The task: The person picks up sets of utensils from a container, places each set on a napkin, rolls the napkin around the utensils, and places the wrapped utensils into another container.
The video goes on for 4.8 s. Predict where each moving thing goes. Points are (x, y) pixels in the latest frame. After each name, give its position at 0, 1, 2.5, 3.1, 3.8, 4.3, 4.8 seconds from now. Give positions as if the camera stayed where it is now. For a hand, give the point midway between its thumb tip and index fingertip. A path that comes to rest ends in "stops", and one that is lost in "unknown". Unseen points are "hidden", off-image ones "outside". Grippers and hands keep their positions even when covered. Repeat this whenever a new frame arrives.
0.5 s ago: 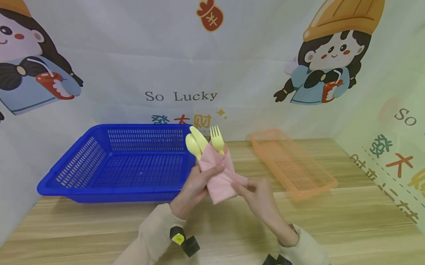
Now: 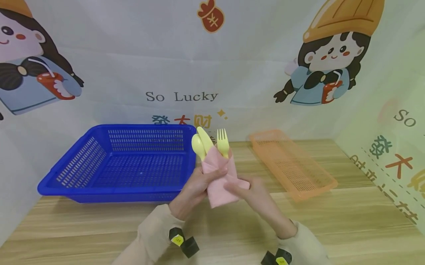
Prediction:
yellow utensils wrapped in pink napkin: (217, 168) (221, 168) (210, 159) (213, 159) (215, 161) stops
left hand: (220, 163) (223, 180) (217, 167) (219, 168) (219, 171) stops
right hand: (221, 181) (220, 184) (220, 180) (225, 173) (227, 173) (227, 175) (227, 178)

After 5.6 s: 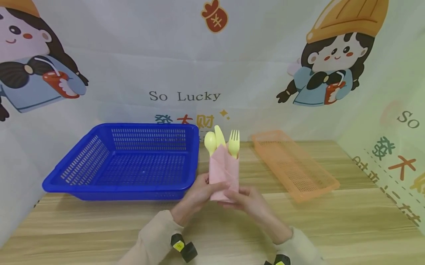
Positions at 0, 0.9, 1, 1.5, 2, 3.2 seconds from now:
yellow utensils wrapped in pink napkin: (224, 164) (221, 160) (221, 161) (222, 165) (223, 165) (146, 146)
left hand: (222, 179) (220, 178) (220, 178) (220, 179) (220, 178) (138, 157)
right hand: (219, 188) (227, 181) (228, 181) (228, 184) (227, 183) (192, 161)

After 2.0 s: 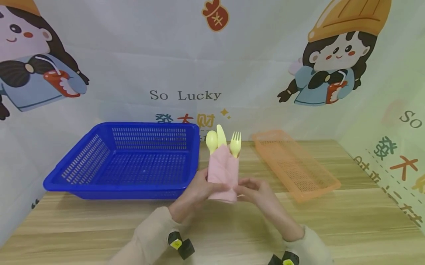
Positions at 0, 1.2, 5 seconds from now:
yellow utensils wrapped in pink napkin: (224, 164) (146, 146) (138, 173)
left hand: (220, 177) (139, 156) unknown
right hand: (228, 182) (192, 161) (184, 161)

